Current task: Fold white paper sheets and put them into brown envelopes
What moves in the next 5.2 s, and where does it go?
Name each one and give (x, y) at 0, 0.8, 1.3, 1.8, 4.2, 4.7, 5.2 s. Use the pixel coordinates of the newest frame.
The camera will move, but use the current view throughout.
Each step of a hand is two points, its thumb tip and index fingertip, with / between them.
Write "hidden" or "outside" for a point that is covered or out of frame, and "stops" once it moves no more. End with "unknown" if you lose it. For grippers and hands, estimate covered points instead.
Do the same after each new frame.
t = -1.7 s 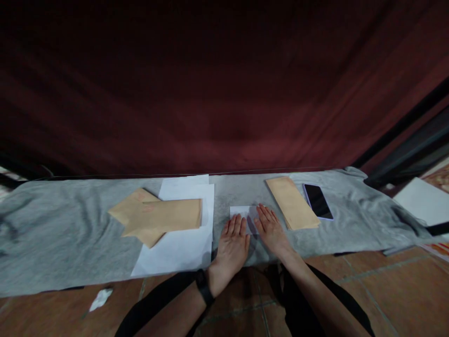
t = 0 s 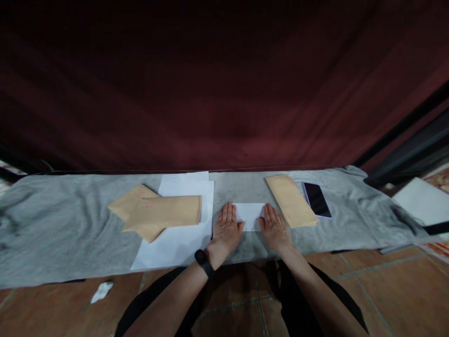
brown envelope: (166, 213) (166, 213) (167, 213) (194, 212) (226, 214) (225, 210) (232, 216)
left hand: (242, 222)/(234, 207) (238, 230)/(241, 215) (200, 211)/(198, 206) (224, 217)/(227, 214) (232, 230)/(243, 200) (233, 224)/(241, 196) (238, 229)/(252, 204)
right hand: (261, 220)/(264, 207) (258, 221)/(256, 208) (253, 221)/(249, 212) (230, 232)/(228, 210) (246, 213)/(246, 213) (264, 204)/(263, 201) (250, 223)/(245, 216)

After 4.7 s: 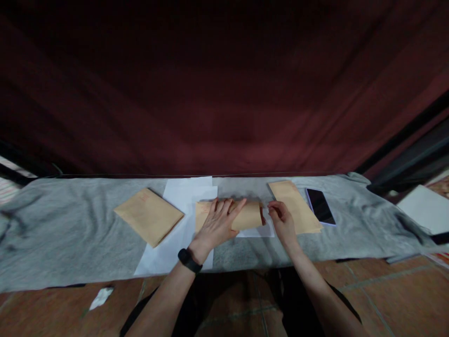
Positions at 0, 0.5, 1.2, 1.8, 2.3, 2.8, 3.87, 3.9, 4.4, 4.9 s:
folded white paper: (255, 230) (255, 230) (255, 230) (255, 222) (258, 219) (266, 202) (268, 206) (268, 206) (270, 206) (273, 206)
brown envelope: (229, 215) (237, 222) (234, 219) (215, 210) (209, 213) (210, 209) (231, 212) stops
left hand: (237, 229)/(246, 201) (242, 234)/(257, 209) (236, 234)/(247, 205) (216, 221)/(221, 193) (209, 224)/(216, 195) (213, 221)/(215, 192) (230, 225)/(237, 197) stops
right hand: (268, 209)/(267, 206) (255, 229)/(249, 222) (257, 221)/(248, 224) (264, 220)/(268, 213) (268, 219)/(270, 221) (276, 206)/(274, 209) (257, 214)/(254, 218) (257, 214)/(254, 219) (258, 212)/(255, 218) (262, 214)/(265, 211)

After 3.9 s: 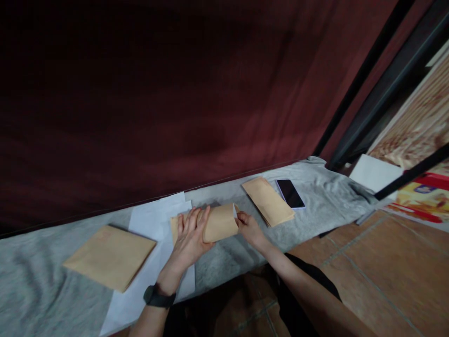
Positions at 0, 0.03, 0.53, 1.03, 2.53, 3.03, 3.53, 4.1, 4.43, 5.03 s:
brown envelope: (206, 226) (206, 225) (206, 225) (207, 224) (215, 208) (214, 207) (224, 214) stops
left hand: (208, 239)/(208, 209) (208, 239)/(208, 209) (210, 238)/(210, 209) (211, 237)/(211, 208) (222, 222)/(218, 217) (222, 223)/(216, 216) unknown
right hand: (233, 219)/(231, 225) (233, 219)/(232, 226) (234, 218)/(232, 224) (238, 218)/(240, 214) (237, 217)/(237, 214) (241, 217)/(239, 213) (240, 226)/(240, 226) (239, 235)/(232, 223) (241, 237)/(231, 229) (240, 238)/(231, 231)

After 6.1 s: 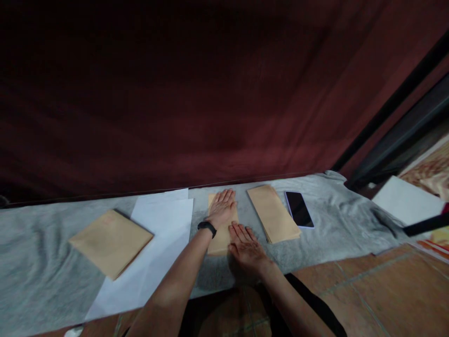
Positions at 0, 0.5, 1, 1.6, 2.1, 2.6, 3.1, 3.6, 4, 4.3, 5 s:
left hand: (234, 204)/(234, 194) (232, 227)/(234, 213) (242, 264)/(236, 239) (245, 274)/(237, 242) (249, 276)/(238, 245) (249, 275)/(240, 241) (243, 267)/(232, 239) (232, 259)/(226, 238) (220, 248)/(217, 231) (225, 242)/(226, 226) (220, 244)/(220, 227)
right hand: (231, 246)/(230, 229) (237, 243)/(229, 236) (241, 240)/(232, 237) (231, 248)/(228, 234) (228, 235)/(223, 220) (222, 210)/(227, 196) (225, 216)/(229, 202) (231, 243)/(232, 225) (230, 249)/(231, 230) (227, 257)/(226, 236) (235, 240)/(231, 231)

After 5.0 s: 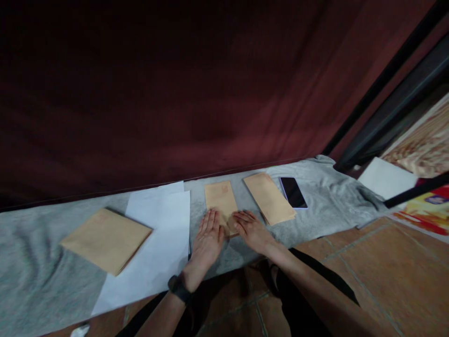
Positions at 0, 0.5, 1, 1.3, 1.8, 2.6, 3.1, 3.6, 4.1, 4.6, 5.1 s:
left hand: (221, 231)/(219, 215) (236, 241)/(236, 224) (237, 242)/(236, 224) (238, 242)/(236, 225) (238, 243)/(235, 225) (238, 247)/(237, 229) (239, 251)/(237, 229) (240, 254)/(236, 227) (233, 263)/(235, 234) (225, 262)/(234, 237) (230, 250)/(232, 230)
right hand: (235, 226)/(230, 218) (245, 205)/(246, 191) (258, 197)/(264, 187) (258, 197)/(264, 189) (257, 197)/(261, 194) (225, 210)/(222, 197) (215, 200)/(213, 187) (212, 207)/(209, 197) (215, 225)/(209, 213) (225, 229)/(216, 221) (222, 201)/(223, 190)

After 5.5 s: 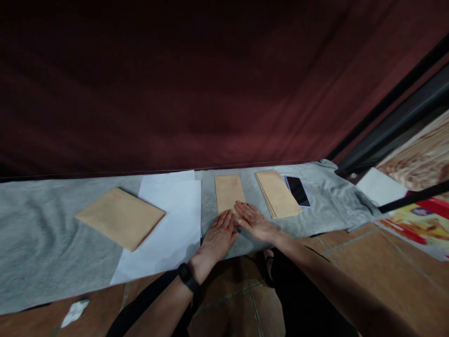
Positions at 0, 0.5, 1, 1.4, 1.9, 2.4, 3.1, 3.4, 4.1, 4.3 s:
left hand: (236, 233)/(236, 217) (230, 232)/(236, 219) (231, 231)/(237, 220) (232, 229)/(239, 221) (229, 226)/(236, 220) (229, 225)/(234, 218) (232, 225)/(234, 219) (232, 225)/(233, 222) (231, 215)/(237, 216) (245, 219)/(248, 210)
right hand: (239, 223)/(234, 208) (246, 236)/(237, 225) (244, 226)/(239, 226) (244, 223)/(240, 224) (243, 222)/(240, 223) (243, 221)/(239, 221) (242, 228)/(234, 220) (243, 223)/(240, 223) stops

